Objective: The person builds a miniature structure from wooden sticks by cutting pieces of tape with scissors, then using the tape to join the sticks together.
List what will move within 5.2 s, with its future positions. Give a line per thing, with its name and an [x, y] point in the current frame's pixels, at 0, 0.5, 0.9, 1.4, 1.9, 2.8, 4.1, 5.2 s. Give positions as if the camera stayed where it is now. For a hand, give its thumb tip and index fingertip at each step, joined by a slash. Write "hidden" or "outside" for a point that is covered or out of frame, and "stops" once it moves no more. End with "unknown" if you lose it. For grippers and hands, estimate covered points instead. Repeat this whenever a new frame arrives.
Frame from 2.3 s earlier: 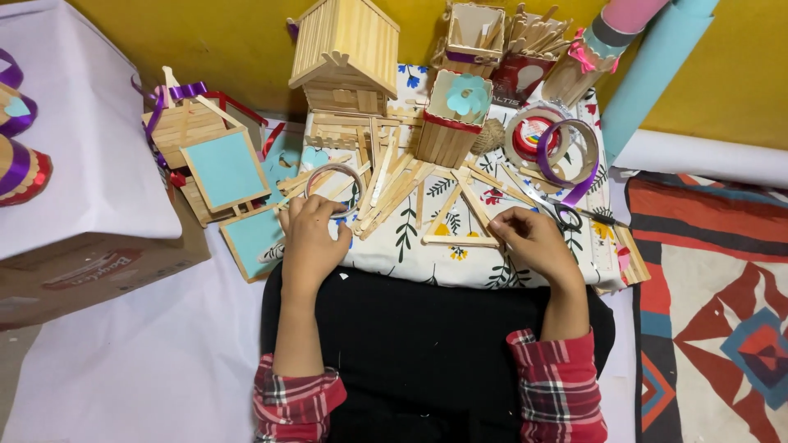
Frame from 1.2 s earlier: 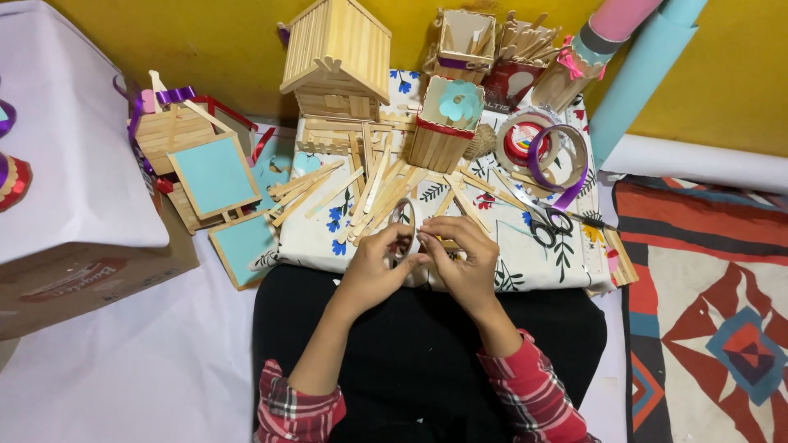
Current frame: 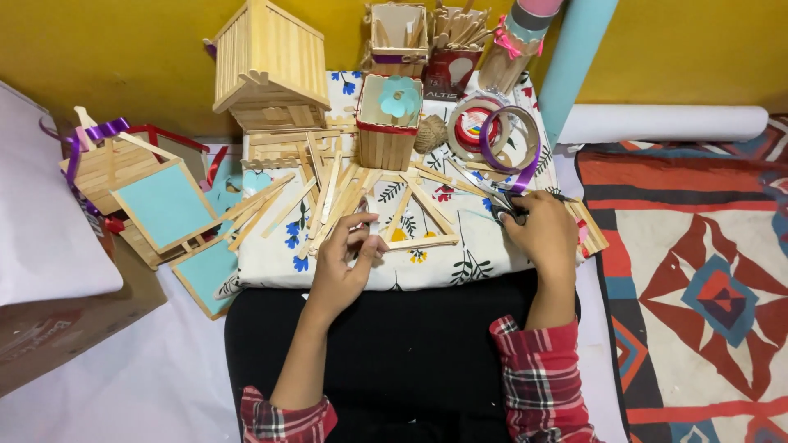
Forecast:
thin white tape roll: [366, 225] [367, 231] [370, 234] [369, 234] [373, 235] [377, 238] [271, 211] [265, 215]
black-handled scissors: [490, 196] [468, 226] [444, 238] [447, 238] [458, 231] [474, 209] stops
left hand: [375, 237]/[376, 217] [376, 239]/[377, 220] [380, 244]/[381, 223] [378, 244]/[379, 224] [381, 246]/[380, 220] [391, 255]/[398, 233] [321, 211]/[320, 211] [307, 209]/[308, 210]
right hand: [509, 218]/[514, 207] [492, 255]/[486, 214] [474, 256]/[469, 231] [474, 253]/[470, 231] [480, 248]/[480, 227] [403, 234]/[404, 232] [483, 194]/[493, 172] [316, 213]/[330, 181]

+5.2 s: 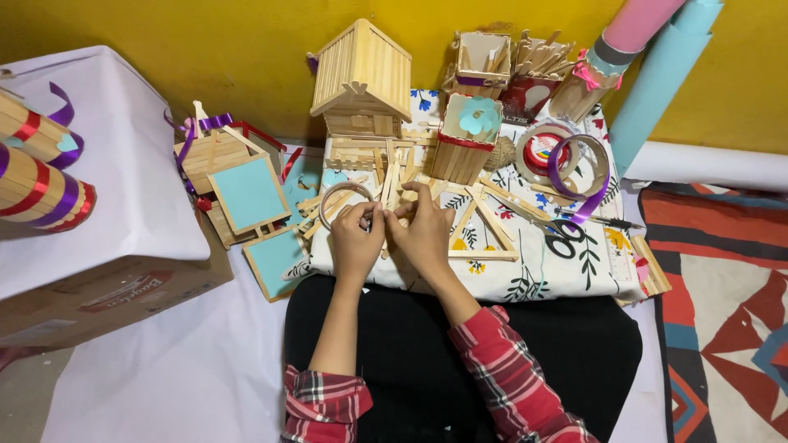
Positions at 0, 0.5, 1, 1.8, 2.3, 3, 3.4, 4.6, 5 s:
wooden craft stick: [389, 183] [389, 183] [370, 198] [415, 221] [406, 232] [479, 211] [526, 202] [519, 198] [518, 199]
left hand: [378, 210]/[379, 211] [375, 208]/[371, 198] [376, 214]/[366, 217] [384, 214]/[374, 201] [390, 217]/[388, 216] [374, 207]/[378, 211] [343, 202]/[363, 212] [380, 212]/[376, 215] [378, 205]/[389, 205]
right hand: [384, 215]/[402, 188] [397, 213]/[410, 186] [400, 210]/[418, 183] [438, 250]/[447, 209] [433, 257]/[438, 224] [493, 234]/[512, 199] [522, 211]/[551, 197] [511, 216]/[538, 195] [511, 217]/[538, 197]

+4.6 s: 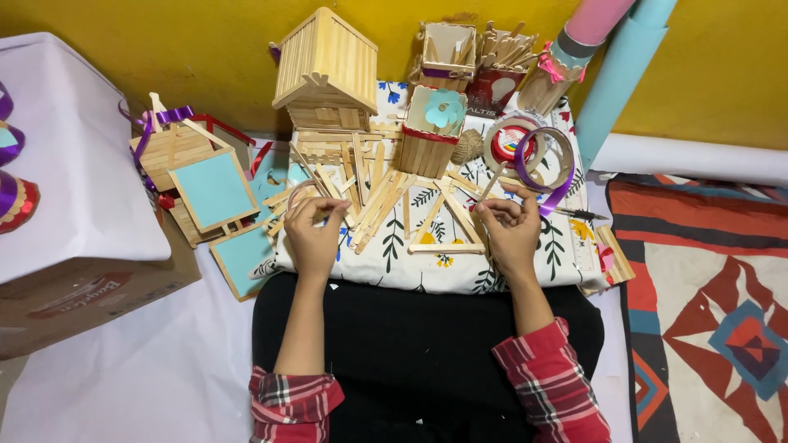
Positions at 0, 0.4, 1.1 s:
wooden craft stick: [488, 188] [486, 189] [426, 217]
left hand: [346, 205]/[343, 207] [343, 198]/[355, 197] [403, 214]/[402, 215]
right hand: [479, 207]/[505, 186] [479, 208]/[505, 187] [461, 230]/[471, 201]

